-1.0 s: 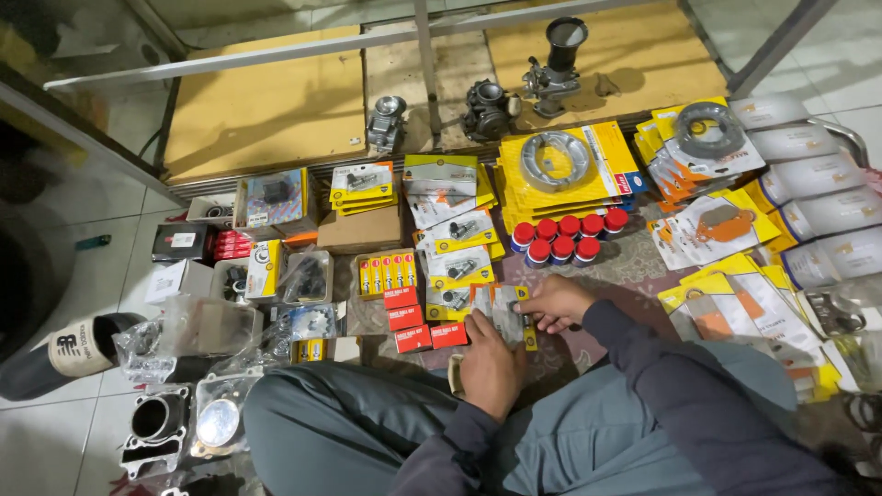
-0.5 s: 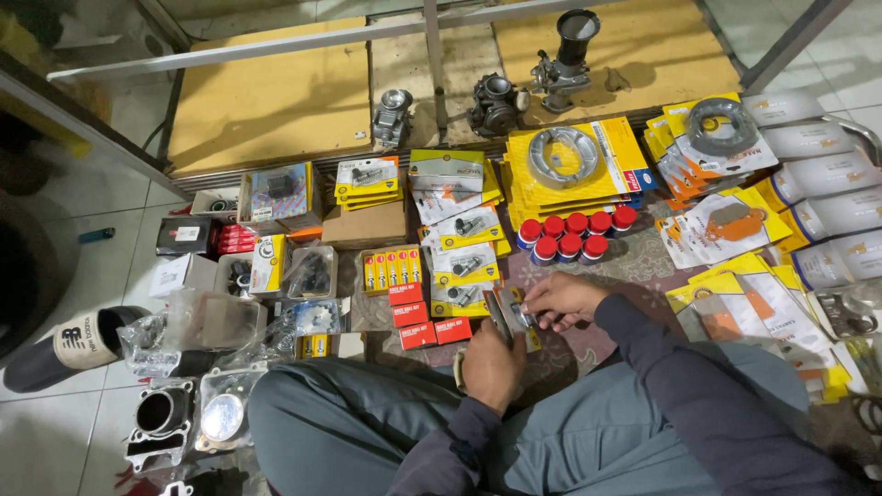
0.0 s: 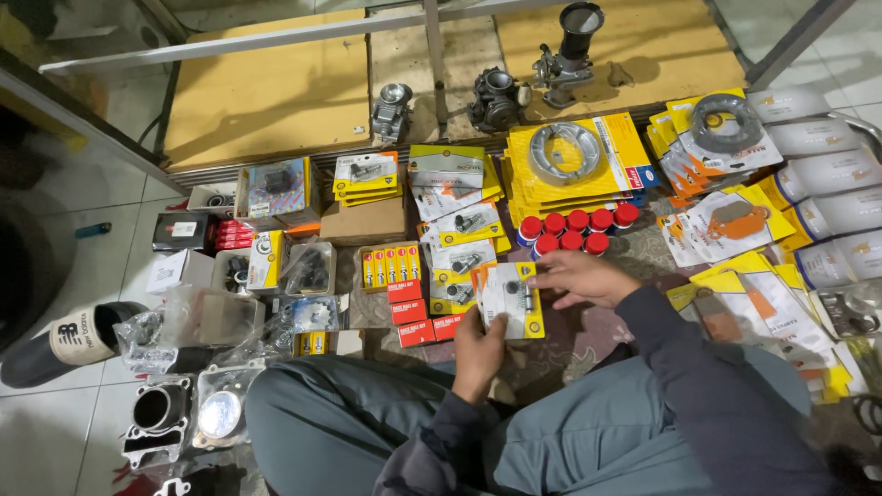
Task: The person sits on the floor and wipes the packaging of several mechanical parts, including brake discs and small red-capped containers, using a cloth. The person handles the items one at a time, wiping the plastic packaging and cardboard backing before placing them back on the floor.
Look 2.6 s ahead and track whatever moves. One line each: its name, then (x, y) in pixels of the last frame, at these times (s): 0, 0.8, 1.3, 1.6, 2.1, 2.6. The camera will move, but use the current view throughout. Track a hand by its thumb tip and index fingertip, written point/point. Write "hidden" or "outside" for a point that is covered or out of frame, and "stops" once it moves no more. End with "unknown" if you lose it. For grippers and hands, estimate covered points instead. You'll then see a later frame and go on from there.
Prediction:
yellow, white and orange blister pack of small metal parts: (511, 299) (529, 293) (533, 290) (568, 300) (644, 291) (657, 263)
left hand: (501, 315)/(497, 302) (534, 325)/(511, 285) (525, 319)/(512, 293) (539, 316)/(535, 302) (618, 299)/(620, 309) (635, 293)/(626, 280)
right hand: (535, 281)/(535, 271) (547, 266)/(528, 254) (549, 275)/(534, 257) (588, 300)/(563, 270) (665, 280)/(669, 277) (681, 259)/(687, 258)

